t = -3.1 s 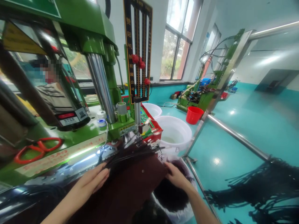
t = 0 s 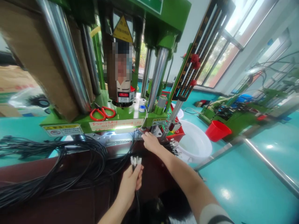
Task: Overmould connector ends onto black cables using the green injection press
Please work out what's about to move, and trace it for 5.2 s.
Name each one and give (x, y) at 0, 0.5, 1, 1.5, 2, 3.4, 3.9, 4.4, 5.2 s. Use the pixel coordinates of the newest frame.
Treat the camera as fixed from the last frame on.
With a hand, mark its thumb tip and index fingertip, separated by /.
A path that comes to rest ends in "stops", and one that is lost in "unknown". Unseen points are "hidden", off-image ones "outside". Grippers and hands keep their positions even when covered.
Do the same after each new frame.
bunch of black cables with metal connector tips: (136, 174) (138, 177) (150, 174) (149, 174) (147, 181) (146, 189) (146, 190) (145, 189) (143, 191)
metal connector jig bar: hidden (148, 151) (152, 150) (152, 149) (153, 149) (149, 151) (147, 152) (146, 154) (143, 157)
left hand: (142, 163)/(142, 168) (147, 165)/(145, 172) (160, 166)/(155, 173) (158, 167)/(153, 174) (154, 162)/(150, 168) (149, 163)/(149, 166) unknown
right hand: (146, 141)/(143, 139) (155, 161)/(154, 161) (162, 160)/(155, 158) (160, 163)/(154, 158) (161, 161)/(157, 155) (159, 163)/(155, 157) (159, 165)/(154, 158) (158, 166)/(152, 159) (156, 170)/(151, 161)

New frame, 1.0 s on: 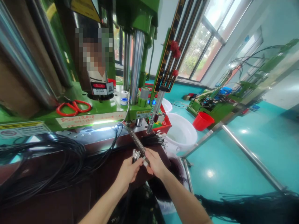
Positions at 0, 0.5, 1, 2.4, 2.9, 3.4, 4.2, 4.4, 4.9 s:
bunch of black cables with metal connector tips: (135, 165) (134, 165) (131, 172) (131, 180) (131, 180) (129, 180) (127, 182) stops
metal connector jig bar: (136, 142) (136, 142) (137, 142) (133, 144) (131, 145) (130, 147) (127, 150) (129, 148) (126, 151)
left hand: (144, 156)/(140, 163) (143, 158)/(138, 165) (138, 154)/(135, 160) (133, 155)/(133, 158) unknown
right hand: (146, 150)/(140, 150) (144, 154)/(139, 150) (146, 152)/(142, 146) (144, 154)/(140, 148) (143, 155)/(139, 150) (142, 156)/(137, 151) (140, 160)/(135, 153) (142, 157)/(138, 152) (140, 160)/(135, 155)

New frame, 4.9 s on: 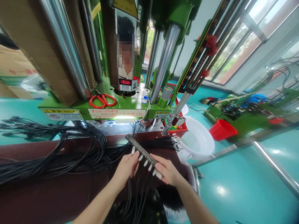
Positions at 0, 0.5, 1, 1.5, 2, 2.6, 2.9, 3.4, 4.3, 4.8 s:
bunch of black cables with metal connector tips: (139, 182) (138, 183) (139, 181) (138, 182) (153, 174) (139, 152) (137, 149) (138, 150) (141, 148) (141, 148)
metal connector jig bar: (141, 150) (143, 151) (141, 152) (140, 155) (160, 150) (141, 136) stops
left hand: (139, 151)/(134, 166) (134, 151)/(128, 168) (134, 153)/(125, 168) (133, 154)/(125, 169) (124, 144)/(129, 153) (123, 140)/(125, 140) (124, 138)/(125, 138) (120, 140)/(123, 138) (114, 135)/(119, 131) (125, 142)/(121, 149)
right hand: (155, 163)/(150, 156) (156, 163)/(150, 156) (156, 164)/(150, 157) (155, 167)/(149, 159) (170, 163)/(167, 155) (151, 137)/(147, 137) (151, 135)/(147, 134) (151, 135)/(147, 134) (151, 128)/(146, 127) unknown

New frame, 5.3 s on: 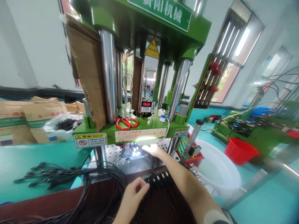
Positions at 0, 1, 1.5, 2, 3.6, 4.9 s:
bunch of black cables with overmoulded ends: (152, 166) (152, 166) (151, 162) (160, 170) (122, 187) (105, 190)
left hand: (149, 184)/(144, 192) (145, 154)/(146, 153) (144, 149)/(147, 148) (159, 158)/(160, 159) (115, 181)/(115, 175) (99, 174)/(103, 170)

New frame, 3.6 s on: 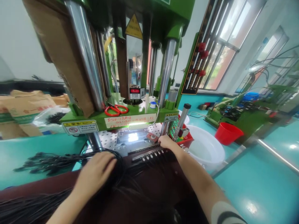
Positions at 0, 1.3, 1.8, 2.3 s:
bunch of black cables with overmoulded ends: (117, 165) (103, 170) hidden hidden
left hand: (110, 161)/(110, 157) (96, 158)/(100, 155) (135, 171)/(136, 169) (139, 173)/(139, 171)
right hand: (162, 144)/(159, 144) (135, 165)/(128, 160) unknown

